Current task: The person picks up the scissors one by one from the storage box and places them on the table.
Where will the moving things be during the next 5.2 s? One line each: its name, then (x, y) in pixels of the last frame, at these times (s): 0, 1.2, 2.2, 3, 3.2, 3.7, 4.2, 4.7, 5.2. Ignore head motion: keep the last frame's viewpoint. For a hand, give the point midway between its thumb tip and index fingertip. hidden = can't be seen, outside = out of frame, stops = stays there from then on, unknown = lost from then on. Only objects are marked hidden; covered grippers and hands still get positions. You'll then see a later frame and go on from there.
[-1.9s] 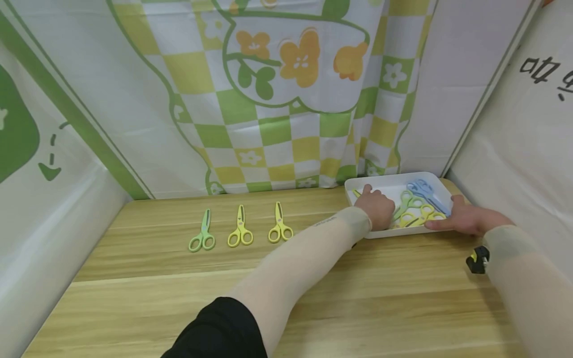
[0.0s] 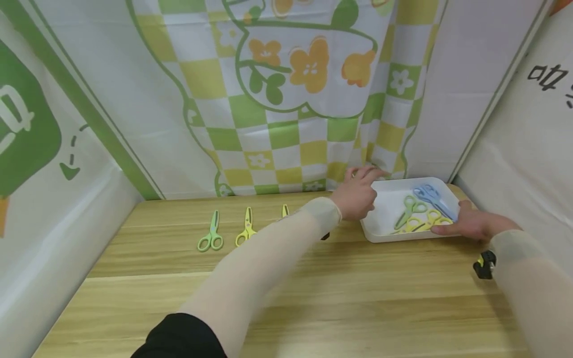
large yellow scissors: (428, 225) (428, 225) (428, 225) (428, 225) (428, 224) (402, 223) (393, 217) (386, 211) (386, 208)
green scissors: (409, 211) (409, 211) (409, 211) (409, 211) (411, 209) (392, 207) (381, 205) (376, 202) (377, 200)
small yellow scissors: (410, 226) (410, 226) (410, 226) (410, 226) (407, 224) (400, 219) (397, 213) stops
left hand: (360, 208) (330, 241) (364, 220) (414, 227) (406, 227) (383, 233) (388, 236) (384, 236) (387, 230)

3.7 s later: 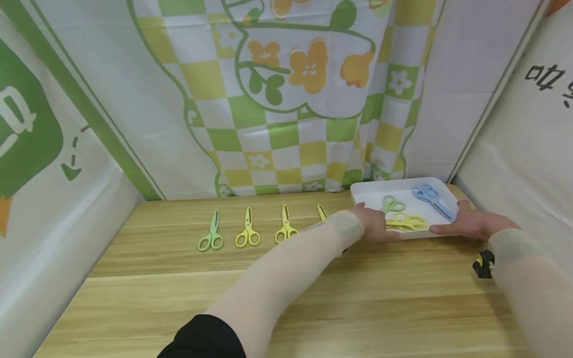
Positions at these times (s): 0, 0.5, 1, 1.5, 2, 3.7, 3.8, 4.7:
large yellow scissors: (401, 223) (392, 216) (385, 211) (385, 207) (376, 210) stops
large blue scissors: (433, 201) (433, 201) (433, 201) (433, 201) (433, 201) (420, 211) (420, 211) (392, 214)
small blue scissors: (430, 197) (430, 197) (430, 197) (430, 197) (430, 197) (416, 209) (416, 209) (395, 216)
green scissors: (390, 207) (380, 204) (375, 202) (376, 199) (367, 200) stops
small yellow scissors: (398, 219) (396, 212) (394, 215) (395, 213) (385, 211) stops
left hand: (382, 232) (387, 236) (383, 235) (386, 230) (367, 213) (362, 216) stops
right hand: (436, 214) (435, 213) (435, 214) (436, 214) (436, 213) (418, 208) (417, 209) (389, 215)

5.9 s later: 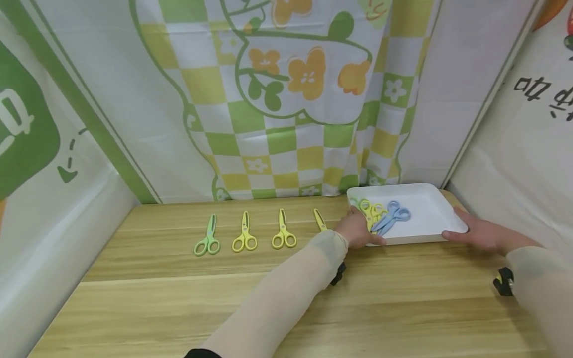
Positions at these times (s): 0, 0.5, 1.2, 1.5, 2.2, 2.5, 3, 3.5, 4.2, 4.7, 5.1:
large yellow scissors: (370, 214) (370, 214) (370, 214) (375, 215) (372, 218) (370, 219) (368, 215) (351, 218) (278, 261) (242, 291) (242, 312)
left hand: (359, 221) (359, 221) (370, 221) (364, 216) (353, 211) (351, 203) (345, 199) (327, 215) (258, 262) (225, 297) (236, 308)

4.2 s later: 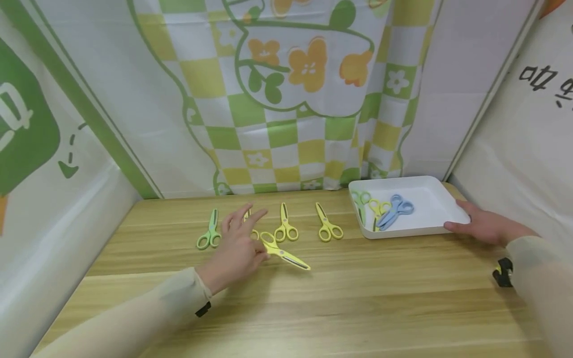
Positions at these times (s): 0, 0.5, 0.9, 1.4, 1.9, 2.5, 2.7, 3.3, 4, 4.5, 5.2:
large yellow scissors: (280, 253) (245, 283) (245, 303) (245, 297) (219, 290) (200, 280) (199, 279) (198, 279) (194, 283) stops
left hand: (260, 255) (228, 290) (239, 301) (235, 307) (210, 310) (199, 293) (197, 290) (196, 297) (302, 241) (361, 227) (376, 234)

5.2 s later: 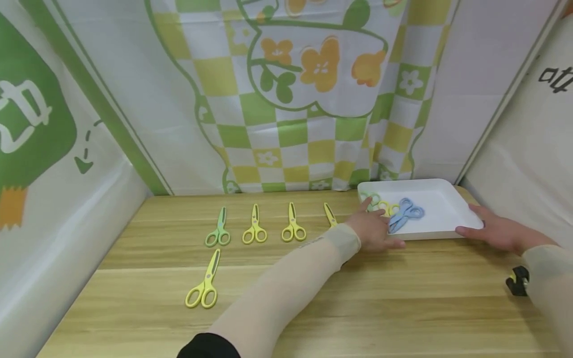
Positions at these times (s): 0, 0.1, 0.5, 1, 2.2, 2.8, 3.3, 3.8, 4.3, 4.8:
large blue scissors: (402, 215) (403, 218) (405, 222) (409, 221) (413, 224) hidden hidden hidden (399, 230) (370, 251)
left hand: (385, 236) (383, 236) (394, 234) (391, 221) (396, 231) (398, 228) (391, 232) (387, 231) (377, 236) (356, 259)

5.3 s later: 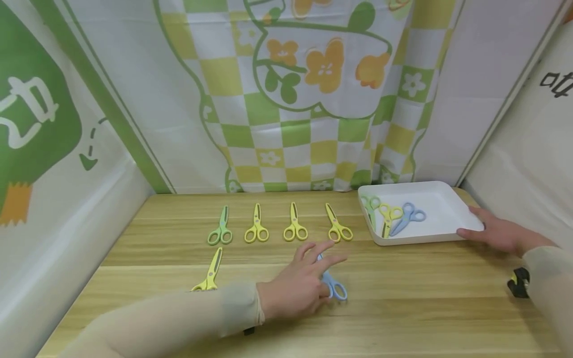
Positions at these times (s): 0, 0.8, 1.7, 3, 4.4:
large blue scissors: (329, 281) (264, 288) (256, 285) (255, 290) (255, 290)
left hand: (317, 296) (251, 313) (246, 300) (358, 223) (387, 215)

